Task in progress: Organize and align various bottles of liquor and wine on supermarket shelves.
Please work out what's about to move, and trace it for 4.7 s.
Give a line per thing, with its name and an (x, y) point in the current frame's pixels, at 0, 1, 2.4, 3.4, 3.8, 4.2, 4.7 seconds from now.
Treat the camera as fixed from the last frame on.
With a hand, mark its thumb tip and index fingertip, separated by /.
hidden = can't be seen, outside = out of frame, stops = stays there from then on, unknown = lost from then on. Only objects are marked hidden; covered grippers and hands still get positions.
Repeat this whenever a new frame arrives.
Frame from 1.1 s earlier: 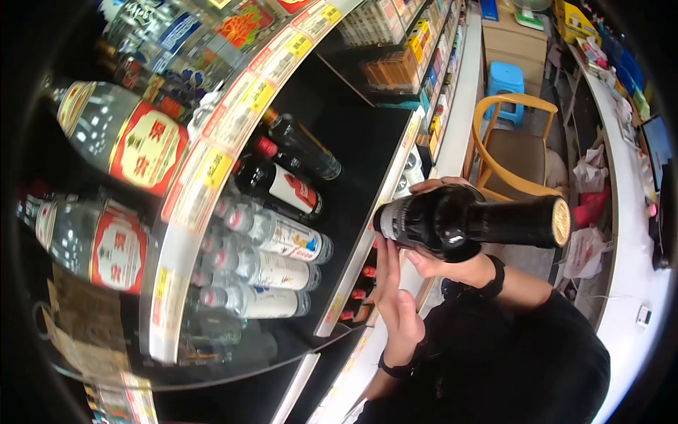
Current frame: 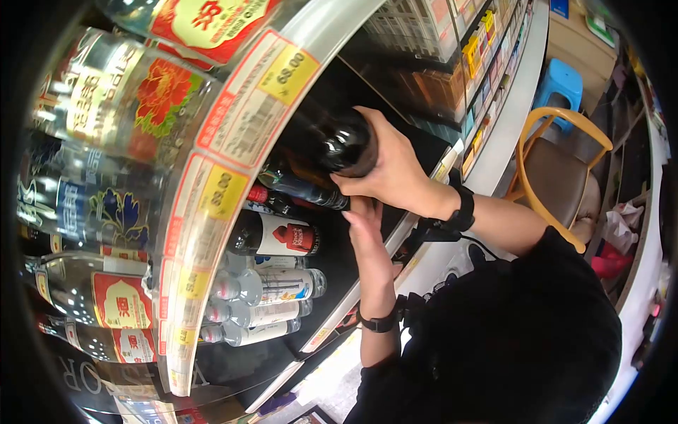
dark wine bottle with gold top: (337, 142) (254, 126) hidden hidden hidden hidden hidden
clear liquor bottle with gold cap and holographic label: hidden hidden (205, 338) (205, 338) (208, 340) (212, 329) (215, 369)
left hand: (328, 188)/(342, 152) (310, 143)/(325, 137) (357, 353)/(362, 347) (279, 410)/(287, 407) (255, 406)/(263, 403) (248, 403)/(255, 400) (236, 402)/(242, 399)
right hand: (333, 176)/(347, 109) (277, 145)/(283, 101) (457, 271)/(462, 254) (263, 409)/(255, 403) (177, 350)/(166, 342) (175, 337)/(170, 333) (187, 387)/(182, 374)

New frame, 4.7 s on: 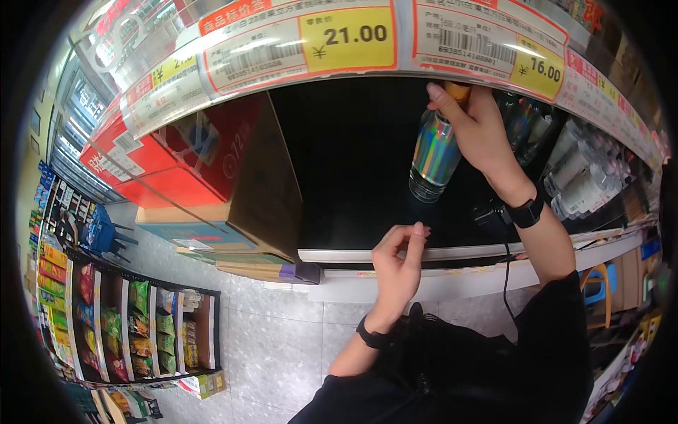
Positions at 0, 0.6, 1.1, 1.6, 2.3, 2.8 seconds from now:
clear liquor bottle with gold cap and holographic label: (438, 146) (454, 194) (546, 304) (594, 328) (617, 257) (617, 213)
left hand: (417, 224)/(425, 229) (413, 222)/(438, 200) (560, 308)/(562, 274) (606, 330)/(611, 310) (631, 254)/(627, 232) (636, 223)/(627, 205)
right hand: (427, 95)/(439, 79) (451, 207)/(483, 160) (568, 305)/(596, 280) (611, 323)/(627, 316) (635, 243)/(648, 236) (635, 205)/(641, 201)

